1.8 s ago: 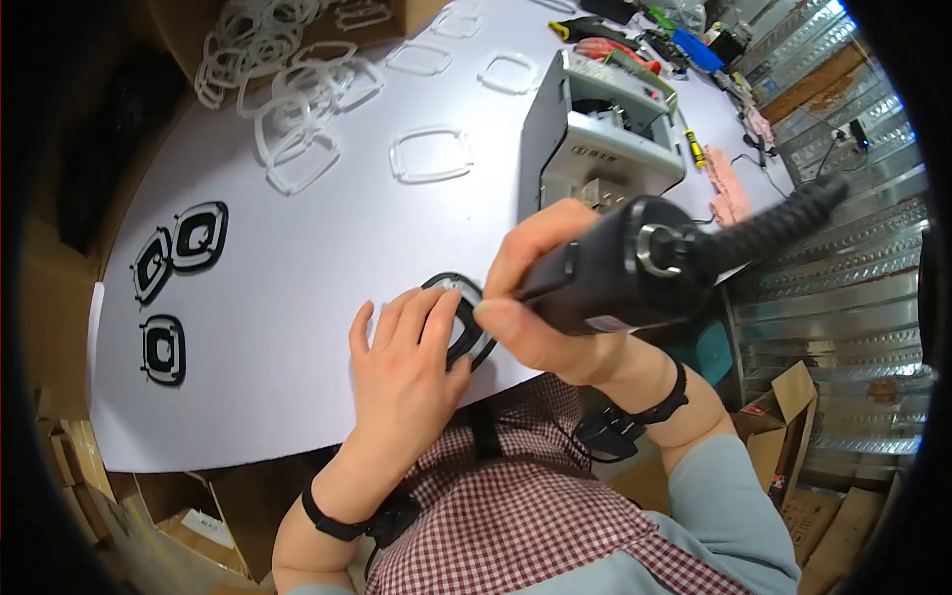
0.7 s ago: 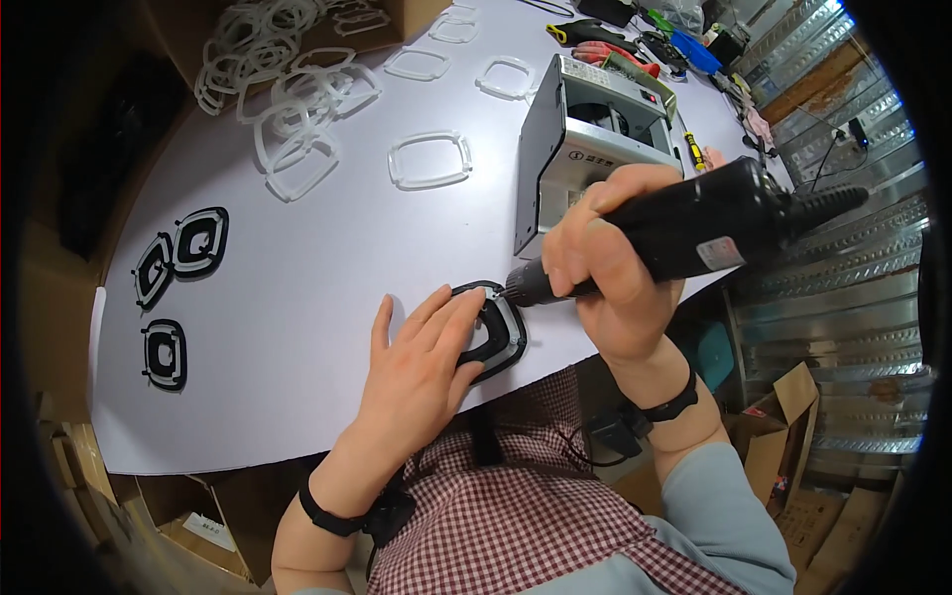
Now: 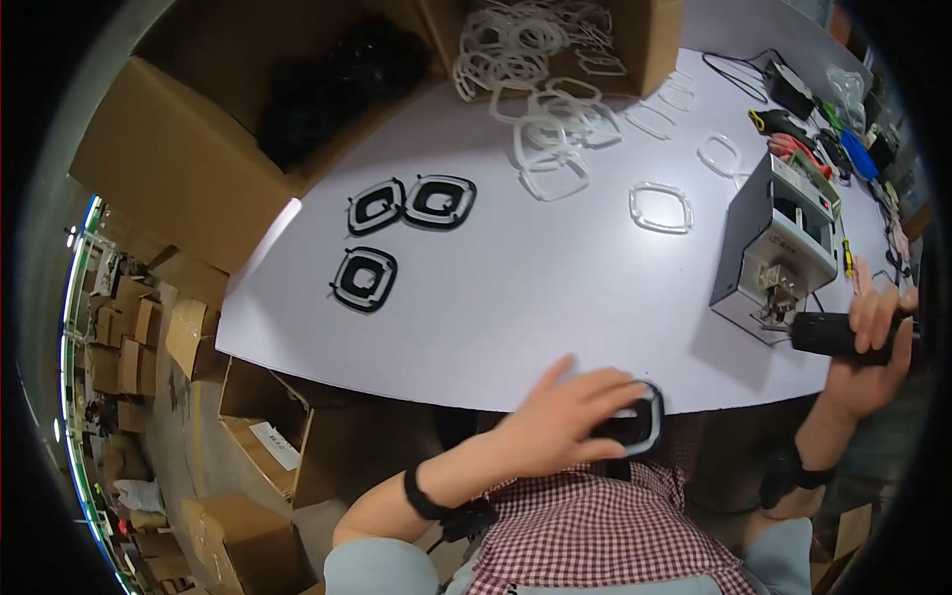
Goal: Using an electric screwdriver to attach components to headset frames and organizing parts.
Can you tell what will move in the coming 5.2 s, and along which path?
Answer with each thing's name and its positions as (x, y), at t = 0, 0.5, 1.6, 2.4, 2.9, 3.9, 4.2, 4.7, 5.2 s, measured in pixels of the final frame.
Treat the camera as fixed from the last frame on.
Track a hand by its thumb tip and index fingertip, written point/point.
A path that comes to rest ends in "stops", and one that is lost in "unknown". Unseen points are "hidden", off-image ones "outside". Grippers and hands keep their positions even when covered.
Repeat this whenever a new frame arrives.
black electric screwdriver: (860, 336) (885, 331) (806, 303) (868, 321) (864, 308) (808, 348) (820, 358) (818, 357) (797, 362)
black headset frame with white insert: (363, 278) (461, 308) (676, 357) (677, 356) (678, 361) hidden hidden (680, 357) (679, 355)
left hand: (598, 415)/(615, 366) (436, 338)/(453, 285) (664, 388)/(667, 337) (668, 385)/(664, 337) (655, 394)/(667, 341) unknown
right hand: (903, 324)/(896, 305) (893, 299)/(896, 286) (747, 287)/(767, 275) (857, 289)/(866, 275) (802, 286)/(831, 254) (752, 344)/(775, 316) (791, 352)/(800, 326) (783, 355)/(805, 327) (713, 386)/(739, 350)

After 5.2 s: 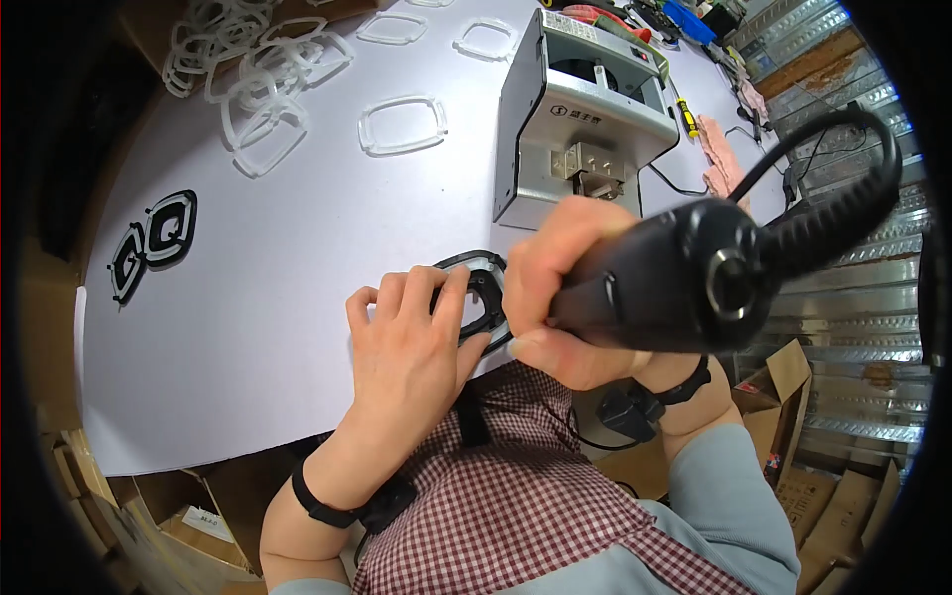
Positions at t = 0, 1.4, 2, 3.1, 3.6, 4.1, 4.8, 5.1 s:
black electric screwdriver: (647, 286) (673, 241) (678, 250) (738, 258) (765, 222) (757, 201) (614, 185) (563, 171)
right hand: (508, 357)/(537, 292) (584, 255)/(609, 206) (590, 258)/(611, 204) (722, 254)/(726, 200) (769, 202)/(786, 171) (717, 149)/(742, 106) (524, 177)/(552, 135) (460, 184)/(489, 171)

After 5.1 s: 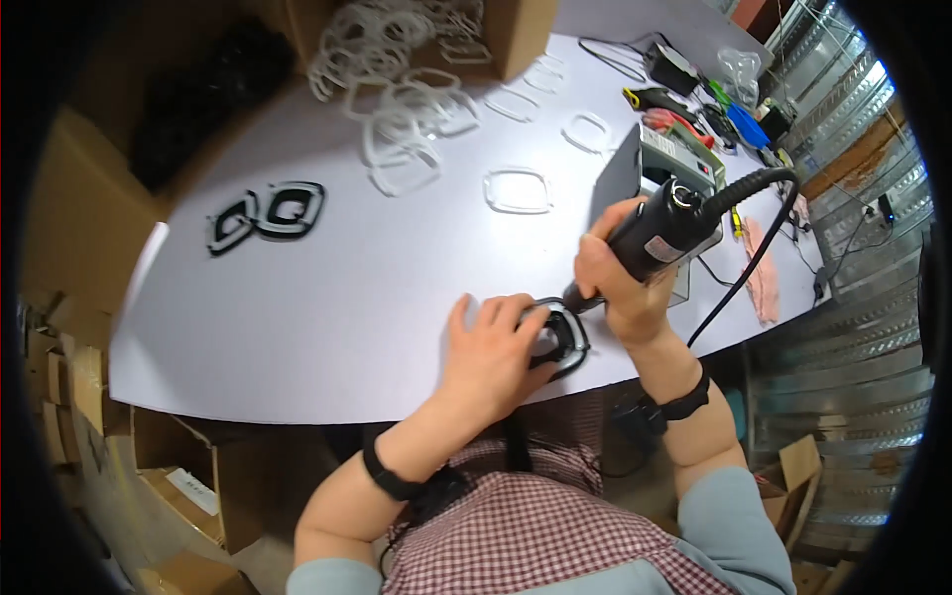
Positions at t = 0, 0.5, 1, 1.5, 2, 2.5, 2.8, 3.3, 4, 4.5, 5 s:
black electric screwdriver: (643, 245) (636, 208) (616, 220) (625, 225) (642, 236) (729, 347) (703, 328) (700, 322) (779, 280) (764, 277) (738, 334)
black headset frame with white insert: (550, 338) (542, 331) (532, 337) (536, 340) (540, 338) (507, 475) (486, 441) hidden hidden hidden hidden
black headset frame with white insert: (292, 210) (292, 210) (292, 210) (292, 210) (292, 210) (292, 210) (292, 210) (292, 210) (475, 305) (530, 337) (526, 327)
left hand: (542, 364)/(543, 309) (530, 352)/(536, 301) (519, 352)/(531, 304) (523, 360)/(534, 306) (524, 357)/(534, 306) (491, 500)/(498, 471) (490, 461)/(481, 440) (466, 466)/(468, 437) (468, 356)/(471, 319) (516, 377)/(519, 321) (578, 393)/(587, 362)
right hand: (577, 243)/(597, 238) (579, 220)/(587, 218) (571, 247)/(573, 236) (574, 261)/(580, 232) (603, 257)/(598, 229) (758, 331)/(749, 311) (734, 310)/(728, 292) (717, 301)/(713, 287) (779, 251)/(786, 243) (720, 257)/(747, 237) (747, 319)/(748, 305)

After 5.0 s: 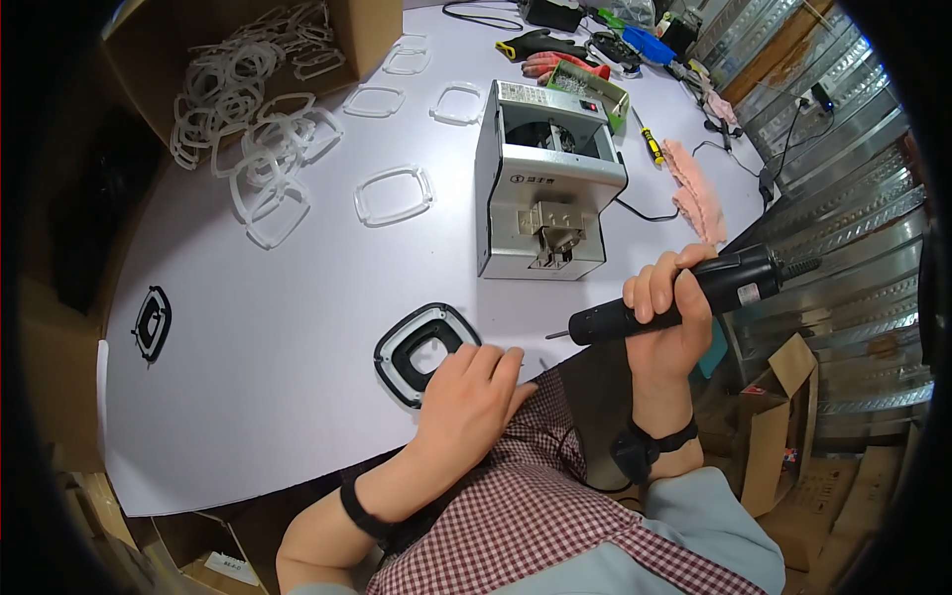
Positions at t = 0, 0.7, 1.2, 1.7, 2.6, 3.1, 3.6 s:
black electric screwdriver: (677, 297) (691, 316) (661, 347) (645, 356) (608, 317) (567, 326) (723, 267)
black headset frame with white insert: (427, 354) (427, 354) (427, 354) (427, 354) (445, 358) (440, 355) (451, 356)
left hand: (519, 390)/(518, 358) (501, 381)/(490, 377) (464, 391)/(467, 375) (449, 387)/(465, 386) (442, 396)/(421, 338) (448, 393)/(426, 334) (446, 396)/(430, 337)
right hand: (685, 278)/(684, 259) (714, 304)/(708, 275) (725, 340)/(708, 312) (719, 352)/(697, 318) (595, 333)/(603, 275) (475, 364)/(512, 316) (761, 249)/(755, 221)

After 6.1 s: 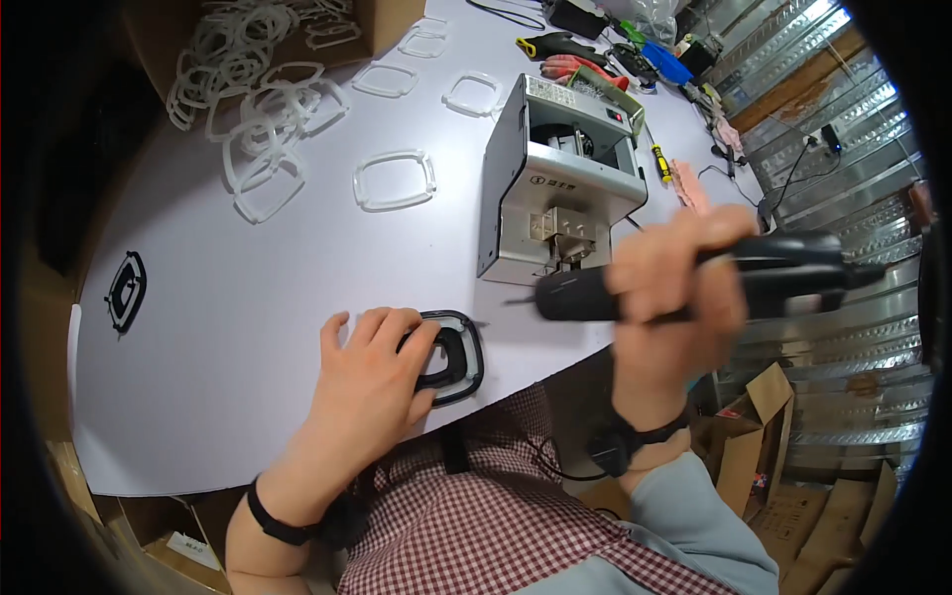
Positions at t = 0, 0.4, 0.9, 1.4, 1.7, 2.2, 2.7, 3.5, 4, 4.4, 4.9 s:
black electric screwdriver: (696, 283) (723, 263) (657, 300) (589, 308) (653, 324) (709, 271) (594, 270) (596, 269) (632, 306) (657, 338) (652, 357)
left hand: (424, 391)/(433, 331) (413, 365)/(442, 332) (436, 383)/(419, 315) (433, 381)/(427, 318) (429, 378)/(428, 318) (433, 384)/(432, 323) (437, 383)/(434, 323) (439, 384)/(433, 324) (449, 357)/(447, 321) (428, 351)/(430, 342) (418, 348)/(434, 340)
right hand: (633, 268)/(656, 232) (680, 243)/(704, 202) (623, 282)/(645, 237) (487, 316)/(511, 278) (601, 332)/(641, 280) (629, 257)/(665, 217) (527, 268)/(556, 225) (556, 255)/(572, 223) (694, 293)/(668, 246) (750, 322)/(726, 287) (761, 348)/(741, 302)

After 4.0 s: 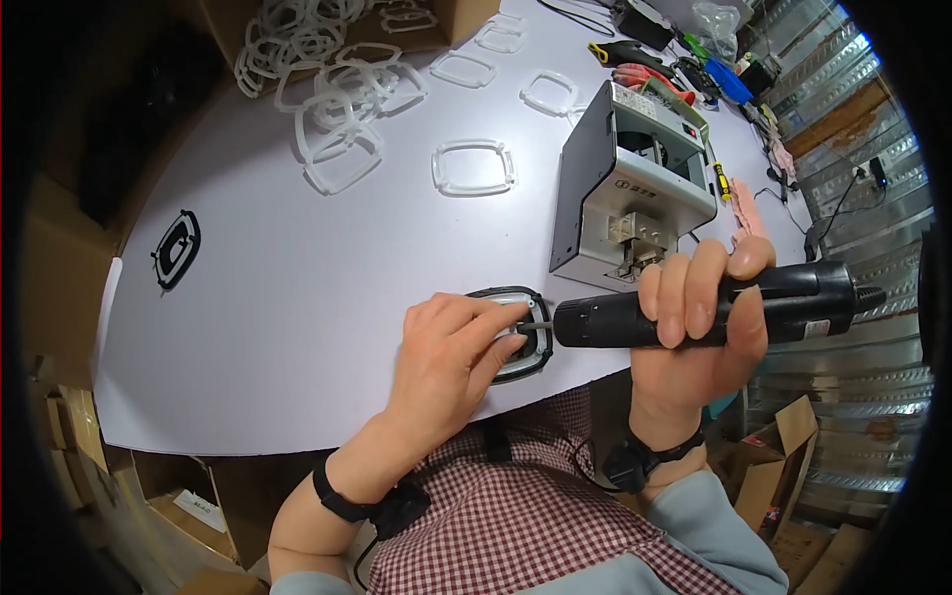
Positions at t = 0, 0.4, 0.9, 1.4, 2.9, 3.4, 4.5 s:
black electric screwdriver: (707, 311) (726, 342) (720, 358) (713, 362) (763, 316) (805, 300) (667, 252)
black headset frame with white insert: (506, 333) (506, 333) (506, 333) (506, 333) (498, 419) hidden hidden
black headset frame with white insert: (176, 250) (176, 250) (176, 250) (176, 250) (176, 250) (216, 237) (508, 334)
left hand: (515, 346)/(518, 311) (500, 337)/(502, 329) (490, 334)/(504, 327) (479, 341)/(501, 343) (497, 452)/(491, 398) (224, 256)/(207, 233) (503, 364)/(499, 305)
right hand: (761, 304)/(740, 260) (804, 336)/(788, 302) (812, 359)/(798, 317) (802, 373)/(791, 327) (830, 291)/(822, 264) (821, 262)/(822, 242) (592, 234)/(614, 218)

